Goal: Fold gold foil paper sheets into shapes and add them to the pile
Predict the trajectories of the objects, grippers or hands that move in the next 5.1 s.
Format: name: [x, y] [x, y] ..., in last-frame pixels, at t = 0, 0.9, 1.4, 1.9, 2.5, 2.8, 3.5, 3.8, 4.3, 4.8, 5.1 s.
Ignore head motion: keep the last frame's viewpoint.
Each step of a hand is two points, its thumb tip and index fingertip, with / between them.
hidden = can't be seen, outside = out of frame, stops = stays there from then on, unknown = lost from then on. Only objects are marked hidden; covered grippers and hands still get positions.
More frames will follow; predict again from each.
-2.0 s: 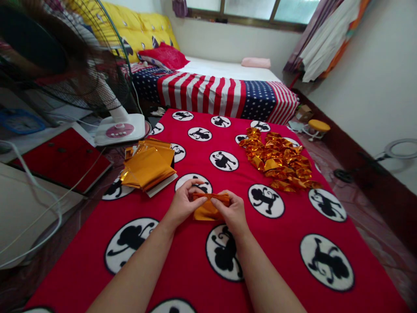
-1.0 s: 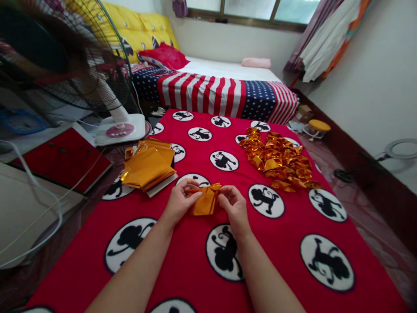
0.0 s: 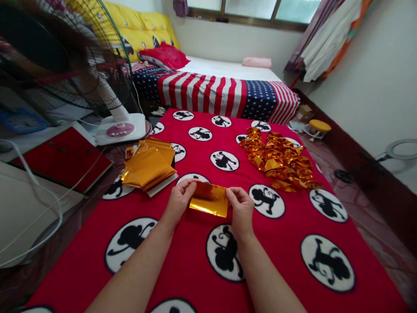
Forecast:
gold foil paper sheet with gray backing: [209, 199] [208, 197] [209, 195] [210, 195] [211, 193] [218, 185] [217, 186] [209, 189] [215, 199] [212, 200] [210, 196]
left hand: [198, 184]/[200, 182] [201, 189]/[200, 183] [202, 189]/[201, 184] [203, 189]/[203, 187] [202, 187]/[200, 182] [194, 183]/[193, 180] [208, 197]/[206, 178] [202, 189]/[198, 177] [208, 195]/[203, 179] [207, 192]/[206, 186] [203, 188]/[203, 185]
right hand: [228, 189]/[228, 193] [232, 189]/[228, 187] [228, 189]/[226, 185] [227, 190]/[224, 189] [227, 191]/[228, 190] [234, 189]/[235, 186] [210, 206]/[207, 189] [230, 193]/[231, 182] [228, 189]/[230, 184] [225, 191]/[226, 188] [217, 197]/[223, 184]

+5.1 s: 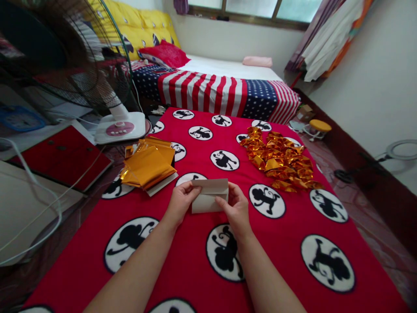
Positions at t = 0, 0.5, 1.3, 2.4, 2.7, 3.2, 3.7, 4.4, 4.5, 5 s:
gold foil paper sheet with gray backing: [210, 196] [210, 194] [204, 197] [207, 196] [207, 196] [208, 194] [207, 185] [208, 204] [209, 203] [209, 190]
left hand: [204, 187]/[203, 185] [199, 185]/[201, 186] [195, 182]/[196, 184] [199, 184]/[201, 185] [196, 181]/[197, 175] [199, 184]/[193, 168] [201, 186]/[191, 170] [204, 197]/[205, 191] [205, 198]/[205, 191] [203, 190]/[197, 178]
right hand: [217, 197]/[223, 184] [220, 194]/[219, 191] [216, 200]/[215, 200] [220, 193]/[219, 191] [220, 193]/[220, 190] [222, 192]/[227, 183] [230, 189]/[239, 180] [223, 198]/[225, 184] [225, 194]/[229, 181] [217, 196]/[226, 179]

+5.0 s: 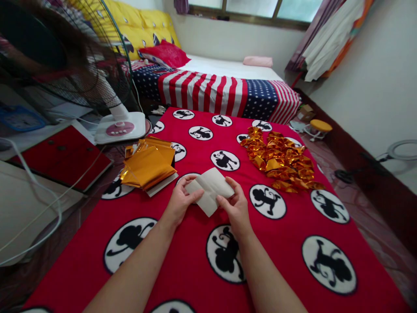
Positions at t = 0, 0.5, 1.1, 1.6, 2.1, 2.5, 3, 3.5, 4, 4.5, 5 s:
gold foil paper sheet with gray backing: [209, 190] [209, 190] [210, 194] [207, 189] [207, 189] [208, 188] [208, 173] [211, 192] [212, 203] [210, 194] [214, 192]
left hand: [203, 190]/[197, 178] [204, 190]/[197, 176] [204, 189]/[203, 186] [201, 187]/[200, 184] [201, 187]/[199, 185] [201, 187]/[199, 185] [201, 185]/[197, 174] [206, 197]/[206, 189] [207, 205]/[210, 190] [202, 188]/[192, 168] [202, 190]/[213, 183]
right hand: [218, 196]/[226, 179] [219, 195]/[232, 177] [227, 191]/[234, 177] [218, 199]/[217, 193] [219, 199]/[216, 194] [218, 199]/[216, 194] [214, 202]/[216, 181] [238, 186]/[238, 177] [223, 190]/[223, 184] [221, 191]/[230, 188] [229, 191]/[225, 185]

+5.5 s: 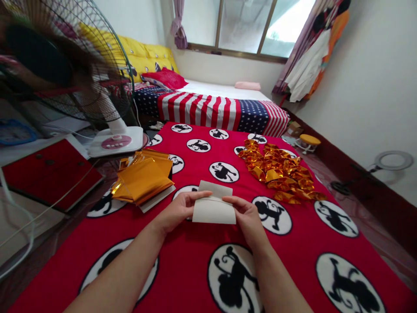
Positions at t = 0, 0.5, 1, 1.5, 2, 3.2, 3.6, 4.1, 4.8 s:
gold foil paper sheet with gray backing: [214, 203] [216, 197] [215, 192] [214, 196] [213, 198] [214, 193] stops
left hand: [207, 211]/[212, 193] [212, 215]/[213, 195] [210, 205]/[211, 198] [209, 201]/[210, 192] [209, 196]/[209, 195] [211, 196]/[211, 197] [211, 198]/[210, 199] [207, 195]/[206, 196] [208, 196]/[206, 196]
right hand: [225, 207]/[224, 198] [222, 209]/[222, 199] [225, 204]/[219, 205] [220, 202]/[224, 201] [220, 203]/[224, 203] [229, 199]/[232, 208] [229, 199]/[232, 206] [229, 199]/[233, 207] [229, 199]/[235, 207]

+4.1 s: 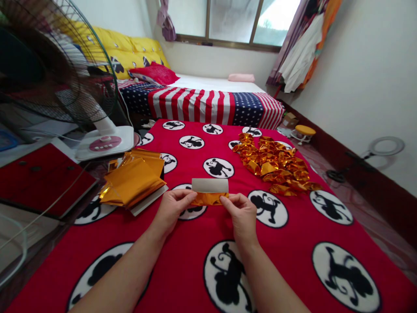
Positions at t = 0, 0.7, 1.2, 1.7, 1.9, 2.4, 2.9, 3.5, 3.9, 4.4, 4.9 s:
left hand: [199, 193]/[199, 195] [200, 195]/[199, 195] [200, 195]/[198, 197] [201, 196]/[198, 198] [200, 196]/[197, 199] [198, 197]/[195, 199] [195, 197]/[189, 202] [196, 197]/[188, 194] stops
right hand: [223, 196]/[227, 204] [223, 196]/[230, 204] [223, 197]/[231, 191] [224, 196]/[227, 194] [224, 197]/[227, 195] [223, 198]/[226, 196] [220, 198]/[224, 197] [220, 198]/[228, 194] stops

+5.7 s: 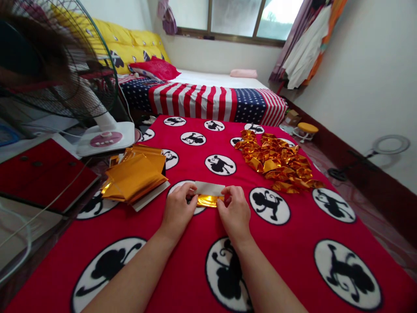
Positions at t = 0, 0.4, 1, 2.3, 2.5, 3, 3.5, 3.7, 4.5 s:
left hand: [195, 196]/[197, 190] [195, 196]/[200, 197] [202, 201]/[201, 198] [201, 202]/[200, 199] [195, 202]/[200, 198] [195, 202]/[199, 198] [202, 194]/[196, 197] stops
right hand: [223, 201]/[222, 195] [221, 199]/[218, 199] [215, 202]/[218, 200] [226, 205]/[218, 200] [225, 205]/[218, 201] [222, 205]/[219, 201] [222, 204]/[219, 201] [212, 197]/[220, 198] [216, 194]/[222, 196]

